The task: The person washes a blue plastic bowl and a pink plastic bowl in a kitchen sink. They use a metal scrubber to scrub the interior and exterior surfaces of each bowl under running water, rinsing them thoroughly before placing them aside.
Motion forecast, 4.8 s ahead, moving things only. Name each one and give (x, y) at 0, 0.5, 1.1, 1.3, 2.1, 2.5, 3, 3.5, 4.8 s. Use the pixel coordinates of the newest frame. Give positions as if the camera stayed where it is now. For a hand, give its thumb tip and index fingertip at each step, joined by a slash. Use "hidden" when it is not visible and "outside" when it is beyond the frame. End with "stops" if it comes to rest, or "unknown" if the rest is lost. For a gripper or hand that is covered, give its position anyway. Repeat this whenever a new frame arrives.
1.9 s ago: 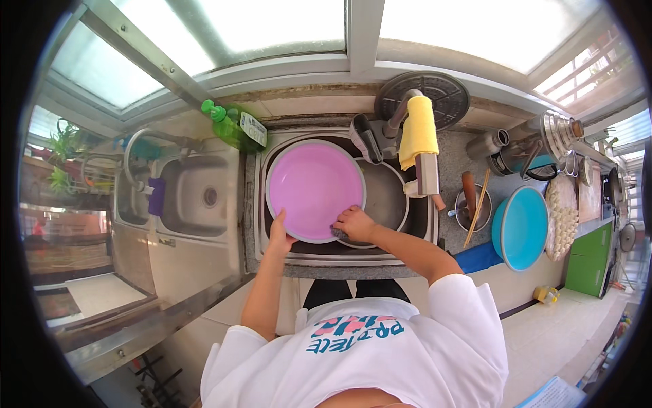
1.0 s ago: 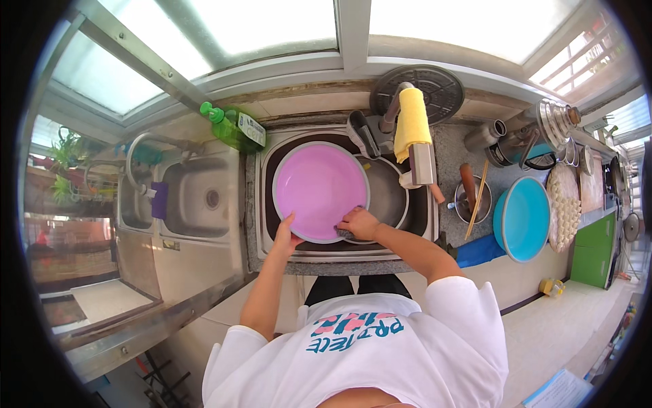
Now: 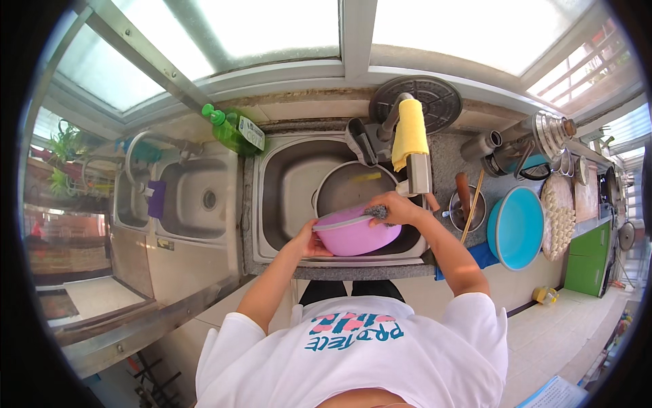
pink plastic bowl: (356, 230) (349, 211) (336, 213) (329, 207) (310, 195) (345, 227) (355, 212) (324, 203) (324, 194)
metal wool scrubber: (376, 212) (380, 238) (390, 208) (380, 203) (353, 202) (396, 212) (412, 213) (338, 225) (312, 228)
left hand: (319, 220)/(330, 233) (318, 236)/(315, 220) (303, 237)/(301, 226) (301, 237)/(301, 227) (294, 231)/(306, 234) (305, 236)/(313, 240) (318, 223)/(320, 215) (288, 227)/(279, 210) (297, 222)/(296, 218)
right hand: (372, 227)/(367, 212) (378, 248)/(375, 236) (389, 193)/(390, 189) (377, 191)/(374, 189) (348, 195)/(341, 182) (392, 199)/(393, 192) (405, 199)/(414, 195) (336, 235)/(337, 222) (307, 213)/(312, 219)

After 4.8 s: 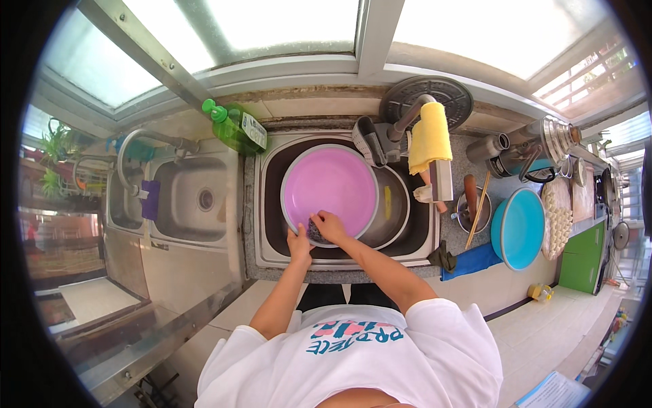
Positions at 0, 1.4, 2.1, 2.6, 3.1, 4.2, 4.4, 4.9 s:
pink plastic bowl: (329, 195) (320, 194) (319, 204) (320, 211) (327, 213) (326, 206) (322, 195) (328, 195)
metal wool scrubber: (317, 230) (334, 236) (354, 189) (366, 205) (324, 249) (315, 225) (303, 233) (312, 239)
left hand: (301, 223)/(300, 219) (298, 224)/(304, 226) (294, 235)/(292, 225) (292, 242)/(289, 230) (300, 245)/(298, 236) (300, 236)/(299, 231) (292, 221)/(295, 222) (298, 219)/(312, 224)
right hand: (311, 215)/(316, 221) (347, 240)/(331, 230) (354, 206)/(353, 198) (353, 217)/(352, 211) (333, 249)/(327, 244) (318, 235)/(320, 224) (307, 245)/(306, 231) (324, 250)/(319, 234)

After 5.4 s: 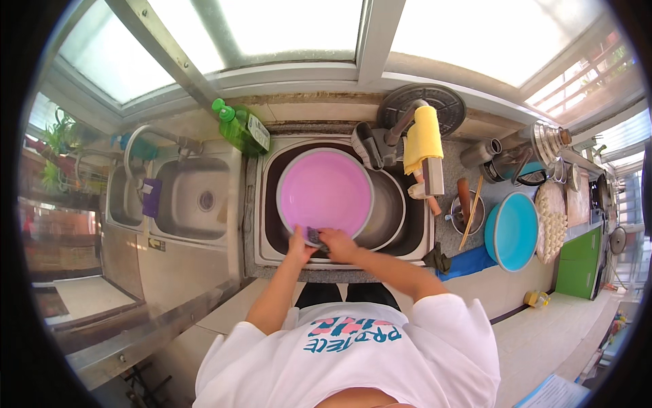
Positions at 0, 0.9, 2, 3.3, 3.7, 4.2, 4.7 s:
pink plastic bowl: (325, 197) (330, 207) (331, 202) (355, 212) (352, 215) (348, 212) (343, 213)
metal wool scrubber: (316, 238) (320, 240) (285, 236) (370, 226) (322, 204) (317, 195) (343, 195)
left hand: (294, 224)/(306, 225) (297, 227)/(305, 231) (297, 234)/(313, 247) (332, 237)/(333, 230) (326, 244)/(318, 223) (326, 245)/(307, 223) (325, 248)/(304, 229)
right hand: (331, 247)/(323, 237) (328, 241)/(325, 237) (296, 234)/(294, 229) (364, 238)/(366, 227) (330, 213)/(324, 204) (312, 196)/(323, 192) (345, 196)/(357, 191)

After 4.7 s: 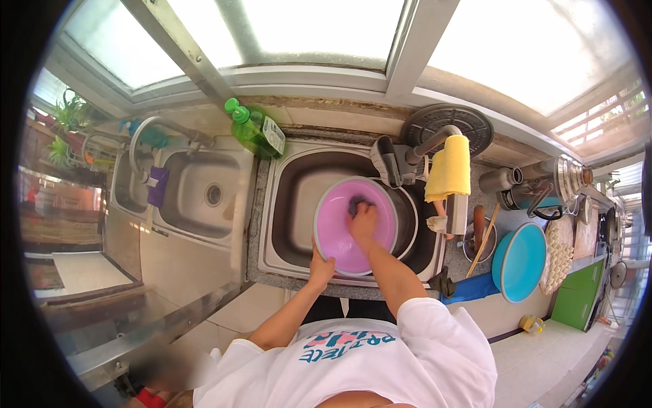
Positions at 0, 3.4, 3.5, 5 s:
pink plastic bowl: (356, 225) (327, 211) (328, 211) (327, 224)
metal wool scrubber: (358, 205) (324, 208) (328, 211) (373, 214)
left hand: (332, 259)/(313, 236) (296, 208)/(290, 223) (296, 206)/(290, 223) (287, 221)/(306, 222)
right hand: (359, 206)/(372, 202) (328, 236)/(321, 220) (322, 242)/(314, 227) (378, 209)/(377, 206)

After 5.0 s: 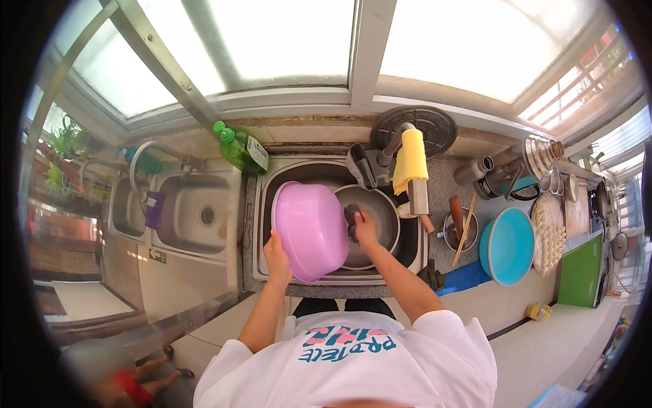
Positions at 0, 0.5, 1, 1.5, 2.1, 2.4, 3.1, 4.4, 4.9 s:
pink plastic bowl: (309, 231) (292, 216) (340, 230) (355, 235) (356, 226) (356, 226) (352, 234) (342, 215) (355, 214)
metal wool scrubber: (352, 219) (333, 226) (312, 232) (291, 238) stops
left hand: (272, 231)/(289, 231) (294, 252)/(290, 243) (363, 268)/(361, 264) (382, 267)/(378, 262) (382, 212)/(390, 211) (369, 219)/(376, 219) (311, 232)/(307, 231) (306, 232)/(304, 224) (316, 230)/(313, 216)
right hand: (356, 214)/(355, 211) (358, 204)/(357, 201) (384, 189)/(380, 177) (382, 198)/(381, 195) (378, 200)/(367, 205) (371, 230)/(370, 221) (390, 227)/(389, 213) (389, 226)/(393, 220) (394, 231)/(393, 221)

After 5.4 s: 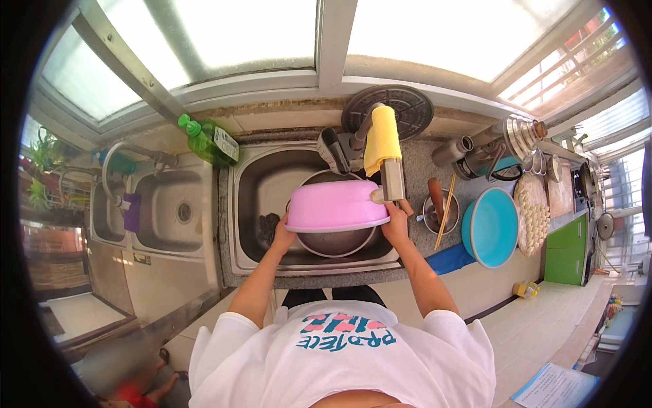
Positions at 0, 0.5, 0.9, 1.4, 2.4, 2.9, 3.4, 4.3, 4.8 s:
pink plastic bowl: (337, 207) (334, 212) (354, 220) (335, 210) (331, 225) (340, 225) (323, 222) (301, 211) (314, 238)
left hand: (299, 222)/(296, 209) (296, 222)/(291, 207) (314, 213)/(313, 194) (292, 219)/(293, 210) (302, 258)/(306, 260) (300, 221)/(299, 219) (301, 241)/(303, 232) (341, 232)/(350, 243) (297, 235)/(311, 241)
right hand: (383, 215)/(380, 199) (378, 219)/(376, 202) (391, 234)/(402, 213) (382, 227)/(386, 205) (375, 203)/(370, 202) (376, 230)/(381, 229) (368, 178)/(363, 177) (348, 238)/(354, 208) (356, 230)/(362, 204)

